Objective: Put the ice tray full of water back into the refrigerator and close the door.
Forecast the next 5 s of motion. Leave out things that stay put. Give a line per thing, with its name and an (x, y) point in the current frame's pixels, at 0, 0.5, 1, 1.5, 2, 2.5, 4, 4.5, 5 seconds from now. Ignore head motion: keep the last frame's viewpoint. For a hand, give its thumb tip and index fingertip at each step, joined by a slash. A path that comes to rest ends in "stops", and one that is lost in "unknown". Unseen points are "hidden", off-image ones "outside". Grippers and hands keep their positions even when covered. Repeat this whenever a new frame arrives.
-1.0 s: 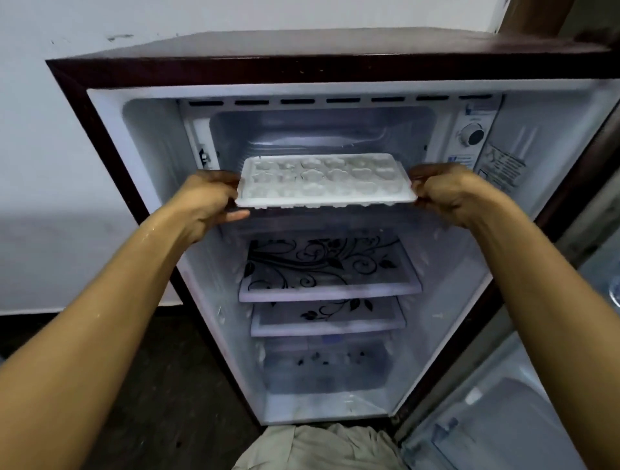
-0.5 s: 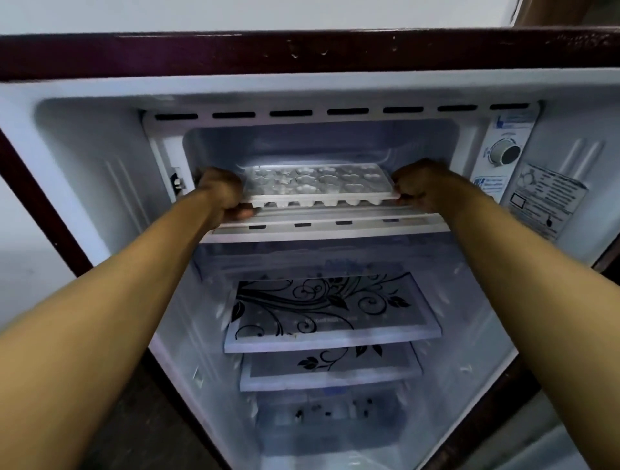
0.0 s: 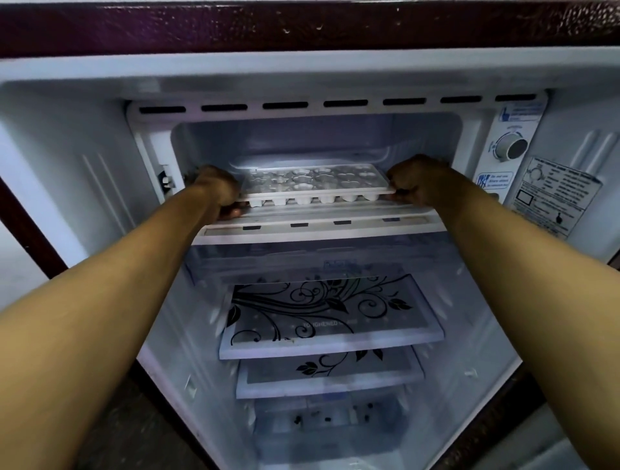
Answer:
maroon refrigerator door: (542, 451) (542, 451) (542, 451) (542, 451) outside outside (402, 344) (390, 319) (392, 298)
left hand: (238, 183)/(245, 187) (237, 211)/(230, 181) outside/(382, 330) unknown
right hand: (383, 184)/(380, 184) (414, 210)/(400, 177) unknown

